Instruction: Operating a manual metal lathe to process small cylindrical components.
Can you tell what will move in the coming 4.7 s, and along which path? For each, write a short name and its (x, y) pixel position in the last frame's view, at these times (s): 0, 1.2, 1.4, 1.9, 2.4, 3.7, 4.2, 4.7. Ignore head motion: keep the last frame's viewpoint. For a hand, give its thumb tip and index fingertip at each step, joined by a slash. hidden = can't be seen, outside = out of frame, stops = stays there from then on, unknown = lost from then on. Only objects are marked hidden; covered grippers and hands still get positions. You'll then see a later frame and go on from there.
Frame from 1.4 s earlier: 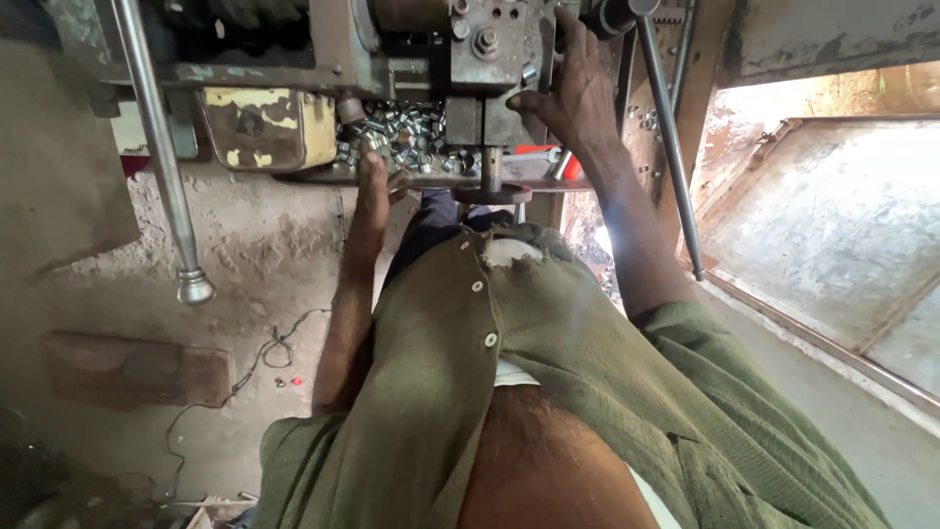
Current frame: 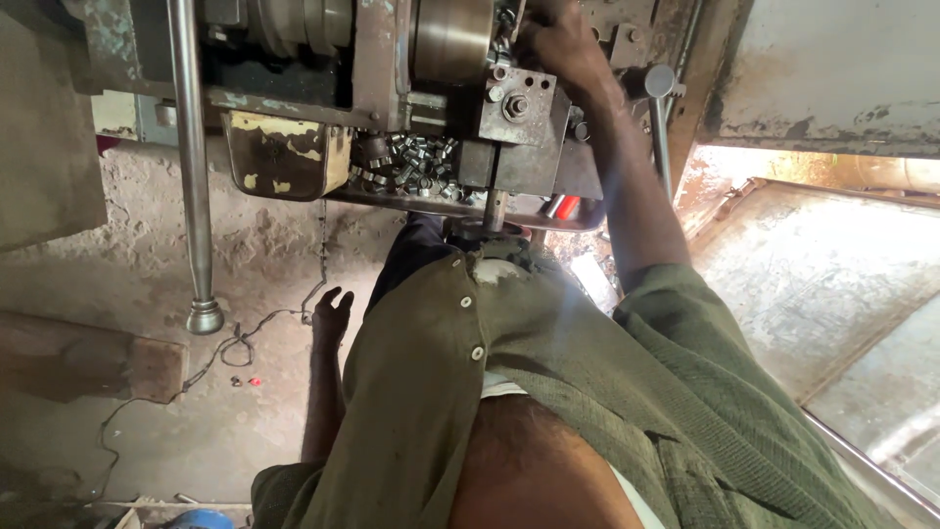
right hand: (527, 25)/(516, 22) (518, 36)/(522, 20) (509, 23)/(513, 18) (511, 54)/(525, 33) (530, 17)/(544, 22) outside/(587, 1) unknown

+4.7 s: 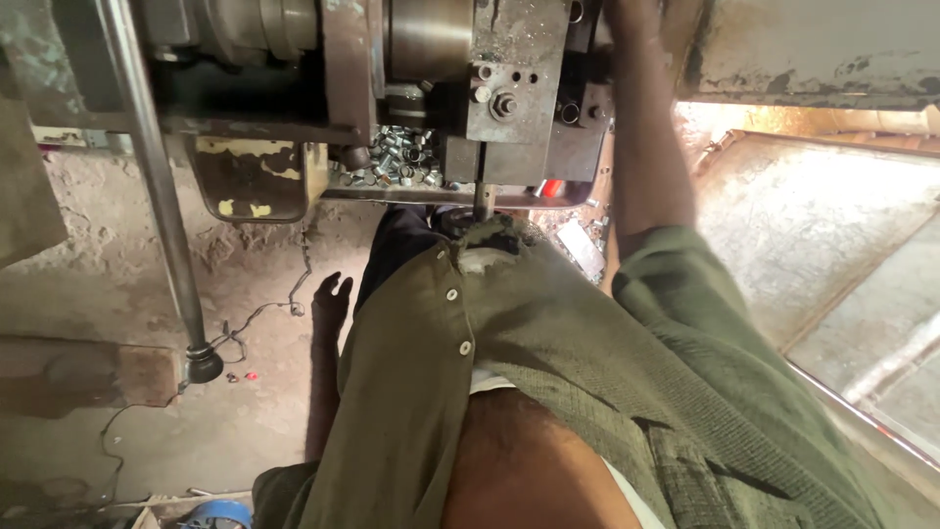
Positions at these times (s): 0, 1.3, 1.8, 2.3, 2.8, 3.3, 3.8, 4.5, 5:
short metal ring sleeve: (570, 113) (570, 113) (553, 125) (542, 104) (529, 81) (516, 57) (516, 57) (516, 57) hidden
left hand: (351, 278)/(338, 271) (406, 138)/(419, 107) (404, 95)/(414, 81) (361, 281)/(362, 265) (370, 332)/(369, 329) (352, 333)/(353, 329) (338, 359)/(345, 352) (341, 337)/(360, 335) (311, 356)/(301, 324)

